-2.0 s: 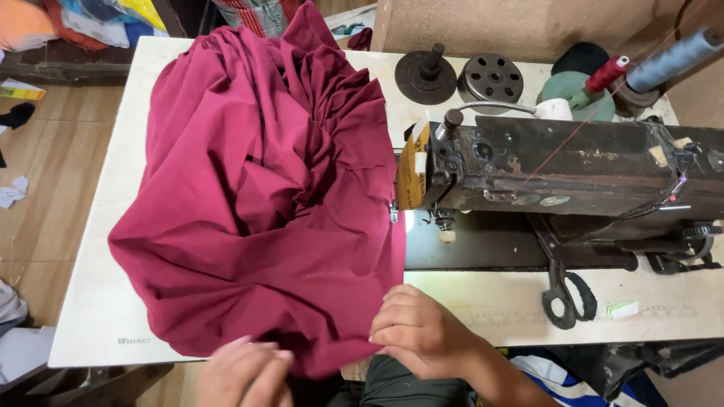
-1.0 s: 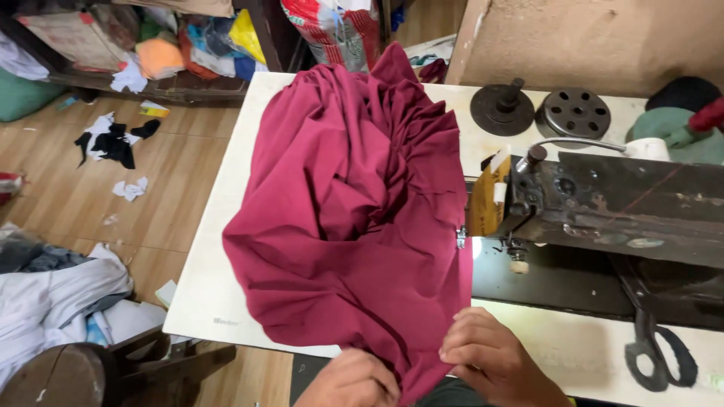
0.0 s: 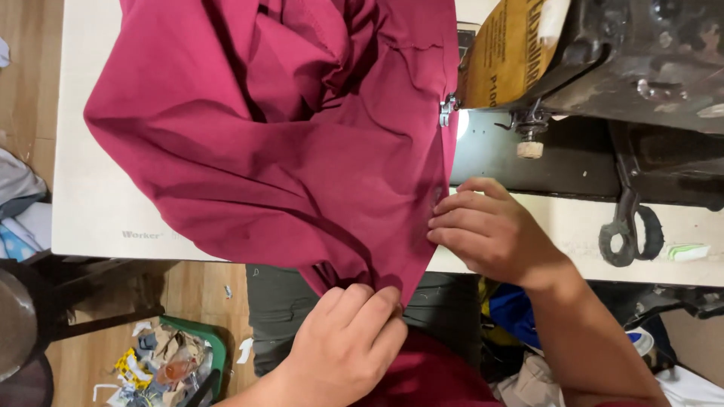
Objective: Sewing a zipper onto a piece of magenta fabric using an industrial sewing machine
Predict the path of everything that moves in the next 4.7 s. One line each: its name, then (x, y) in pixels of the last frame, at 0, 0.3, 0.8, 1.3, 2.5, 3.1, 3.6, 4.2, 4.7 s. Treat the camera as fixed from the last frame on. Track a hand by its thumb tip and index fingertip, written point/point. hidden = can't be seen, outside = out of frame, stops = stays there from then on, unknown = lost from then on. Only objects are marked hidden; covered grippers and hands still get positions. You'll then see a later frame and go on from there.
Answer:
magenta fabric: (294, 124) (291, 123) (292, 98) (291, 81) (289, 66) (289, 58) (287, 49) (287, 45) (274, 61)
left hand: (396, 314)/(388, 326) (411, 310)/(396, 324) (436, 314)/(412, 316) (415, 198)/(398, 177) (434, 118)/(447, 86) (432, 111)/(452, 68) (433, 91)/(454, 48) (432, 72)/(453, 31) (433, 61)/(451, 17)
right hand: (439, 237)/(430, 237) (435, 239)/(428, 236) (447, 246)/(428, 237) (444, 246)/(432, 239) (449, 244)/(435, 241) (450, 236)/(436, 233) (448, 218)/(437, 217) (443, 204)/(438, 202) (441, 195)/(434, 193)

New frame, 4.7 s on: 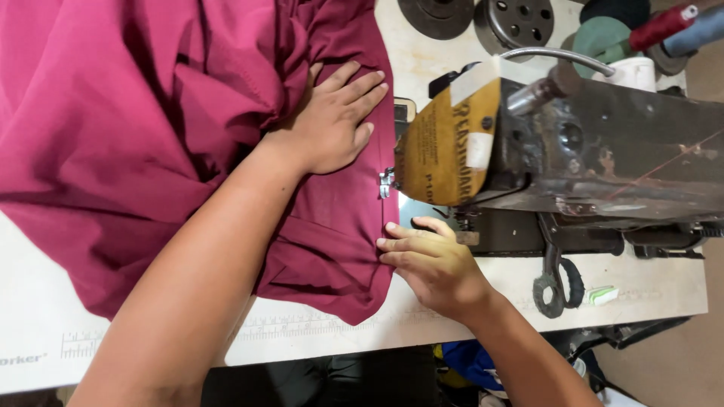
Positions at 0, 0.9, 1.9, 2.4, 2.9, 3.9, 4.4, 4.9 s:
magenta fabric: (204, 130) (198, 134) (191, 112) (234, 94) (299, 144) (249, 273) (243, 288) (246, 268)
left hand: (372, 125)/(386, 86) (373, 113)/(384, 73) (369, 102)/(379, 59) (151, 187)/(69, 90) (87, 54)/(92, 77) outside outside outside
right hand: (391, 261)/(384, 261) (393, 251)/(379, 247) (388, 242)/(380, 235) (381, 282)/(368, 276) (419, 277)/(406, 274) (373, 343)/(363, 320) (384, 302)/(382, 299) (396, 309)/(394, 311)

